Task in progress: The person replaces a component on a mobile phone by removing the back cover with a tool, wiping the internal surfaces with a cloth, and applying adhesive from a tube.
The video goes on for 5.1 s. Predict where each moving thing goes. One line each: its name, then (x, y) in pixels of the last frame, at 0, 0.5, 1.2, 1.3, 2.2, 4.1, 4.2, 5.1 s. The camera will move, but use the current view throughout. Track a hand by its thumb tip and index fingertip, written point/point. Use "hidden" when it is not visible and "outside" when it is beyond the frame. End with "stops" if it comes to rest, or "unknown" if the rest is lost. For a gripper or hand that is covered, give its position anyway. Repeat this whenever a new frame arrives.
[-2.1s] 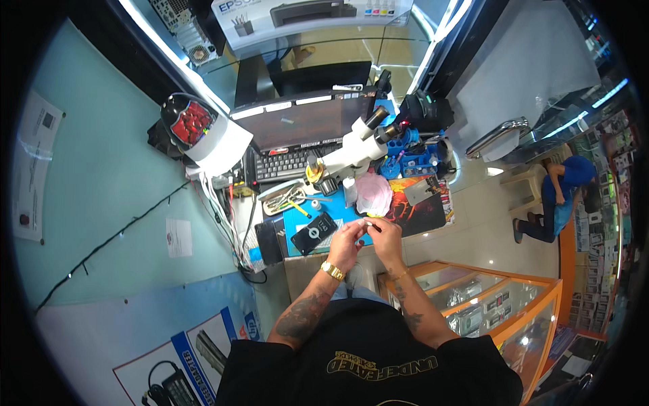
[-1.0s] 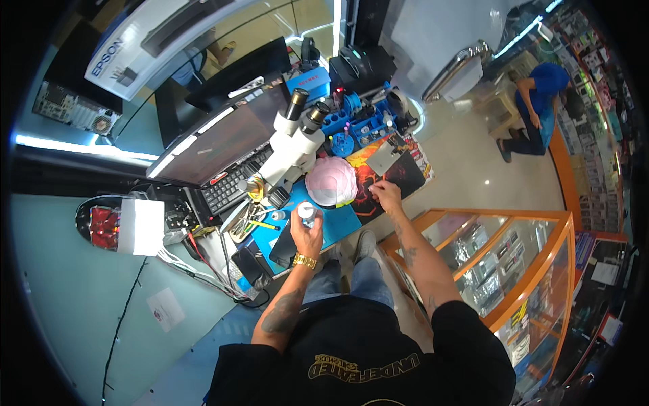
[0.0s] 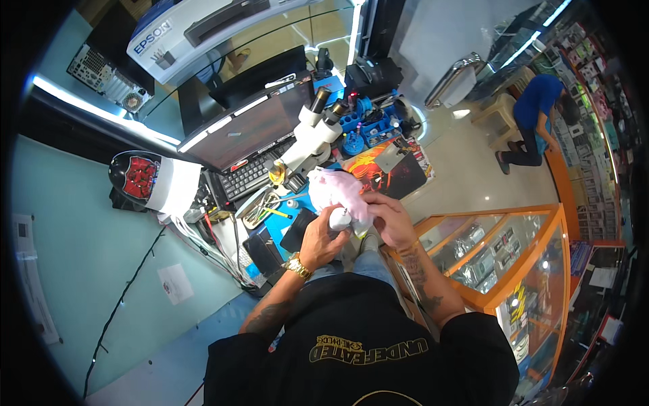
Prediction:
white adhesive tube: (340, 220) (343, 239) (350, 234) (351, 236) (360, 244) (356, 257) (356, 257) (312, 270)
pink and yellow cloth: (339, 195) (366, 237) (374, 237) (376, 240) (384, 247) (390, 241) (387, 244) (348, 177)
left hand: (347, 232)/(342, 209) (343, 254)/(344, 228) (346, 246)/(344, 224) (349, 248)/(347, 223) (360, 259)/(363, 225) (362, 273)/(368, 239) (362, 272)/(368, 239) (325, 280)/(323, 260)
right hand: (367, 209)/(360, 199) (367, 241)/(362, 226) (373, 236)/(372, 220) (376, 240)/(373, 226) (381, 237)/(381, 224) (405, 237)/(399, 220) (402, 240)/(396, 223) (362, 179)/(362, 173)

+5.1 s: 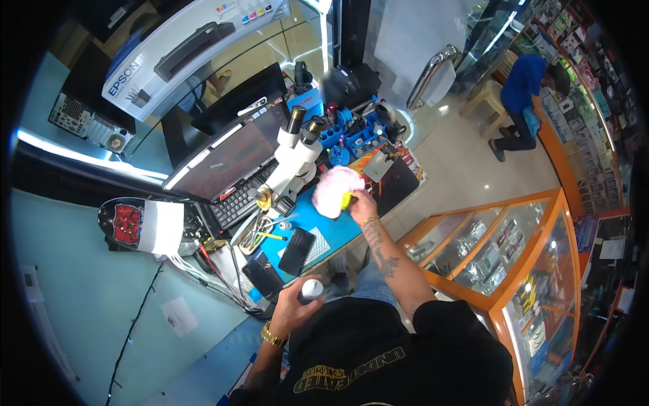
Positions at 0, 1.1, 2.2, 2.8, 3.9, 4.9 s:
white adhesive tube: (309, 291) (312, 286) (321, 290) (321, 290) (319, 295) (326, 301)
small white tube cap: hidden (337, 254) (350, 260) (350, 263) hidden hidden
left hand: (324, 299)/(319, 280) (325, 302)/(308, 251) (335, 303)/(330, 251) (334, 304)/(330, 253) (334, 312)/(330, 269) (333, 314)/(324, 299)
right hand: (352, 190)/(352, 184) (337, 258)/(327, 250) (350, 264)/(339, 257) (350, 269)/(338, 261) (350, 281)/(343, 275) (360, 294)/(352, 289)

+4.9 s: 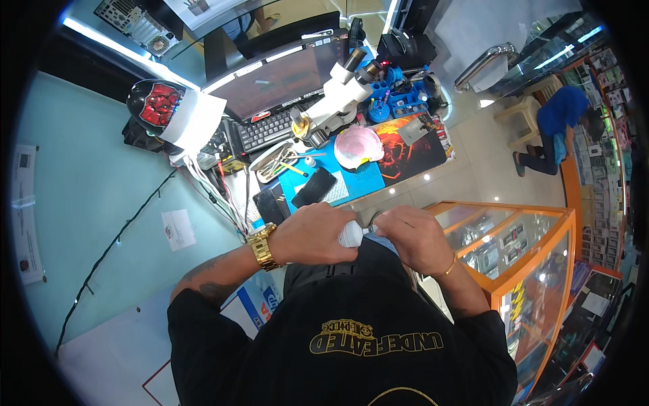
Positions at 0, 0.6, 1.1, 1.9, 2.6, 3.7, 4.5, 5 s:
white adhesive tube: (347, 235) (346, 236) (321, 264) (330, 256) (356, 285) (349, 284) (359, 290) (363, 293)
small white tube cap: hidden hidden hidden (350, 253) (368, 288) hidden (386, 290) (383, 300)
left hand: (351, 250)/(344, 234) (349, 251)/(344, 228) (337, 286)/(325, 274) (341, 264)/(337, 263) (358, 293)/(356, 286) (363, 287)/(362, 282) (361, 300)/(360, 291) (370, 301)/(370, 295)
right hand: (385, 234)/(381, 226) (381, 234)/(380, 225) (349, 265)/(341, 256) (351, 254)/(351, 250) (369, 292)/(370, 288) (371, 291)/(373, 290) (384, 294)/(386, 290) (378, 305)/(377, 297)

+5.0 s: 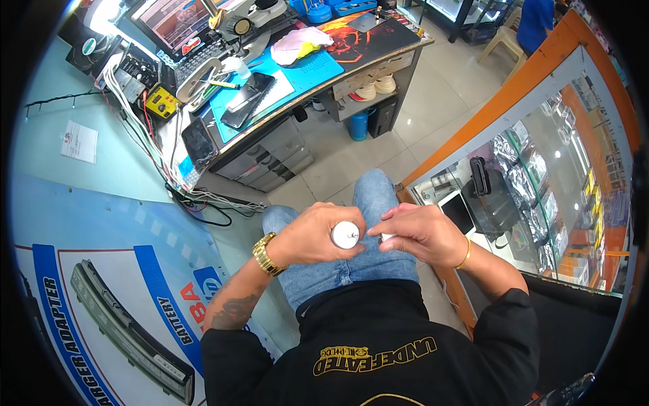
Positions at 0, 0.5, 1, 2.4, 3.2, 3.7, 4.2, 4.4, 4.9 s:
white adhesive tube: (344, 235) (347, 241) (348, 242) (329, 239) (321, 234) (277, 165) (261, 180) (270, 197) (280, 161)
small white tube cap: (387, 238) (379, 240) (385, 239) (376, 235) (356, 227) (289, 153) (271, 172) (280, 186) (293, 151)
clear plastic drawer: (259, 144) (259, 144) (259, 144) (259, 144) (259, 144) (268, 147) (258, 159) (262, 165) (262, 164)
left hand: (363, 251)/(359, 237) (360, 253)/(359, 239) (362, 252)/(361, 238) (357, 244)/(351, 234) (348, 232)/(341, 227) (286, 162)/(282, 152) (268, 180)/(263, 171) (279, 195)/(274, 184) (298, 158)/(285, 150)
right hand: (381, 252)/(372, 233) (374, 259)/(368, 234) (380, 254)/(379, 233) (374, 244)/(379, 235) (363, 239)/(358, 222) (382, 206)/(391, 178) (415, 166)/(384, 155) (387, 188)/(372, 154) (379, 183)/(368, 199)

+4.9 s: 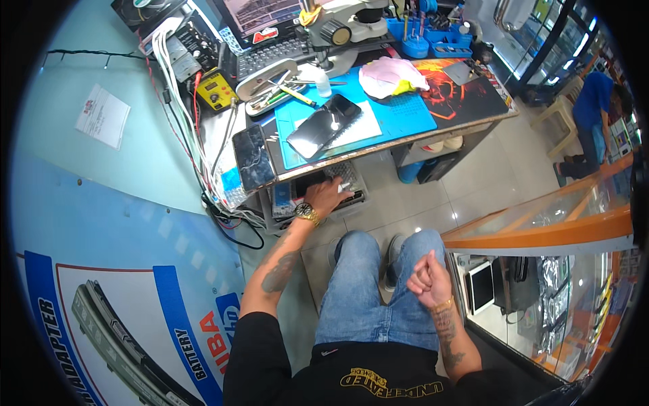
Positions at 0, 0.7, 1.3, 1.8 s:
white adhesive tube: (330, 193) (324, 200) (317, 186) (399, 256)
small white tube cap: (346, 186) (348, 185) (384, 203) (412, 218)
left hand: (350, 196)/(337, 182) (331, 216)/(324, 221) (318, 195)/(310, 190) (387, 256)/(384, 252)
right hand: (434, 253)/(421, 268) (441, 265)/(435, 258) (442, 267)/(436, 260) (399, 247)/(388, 237)

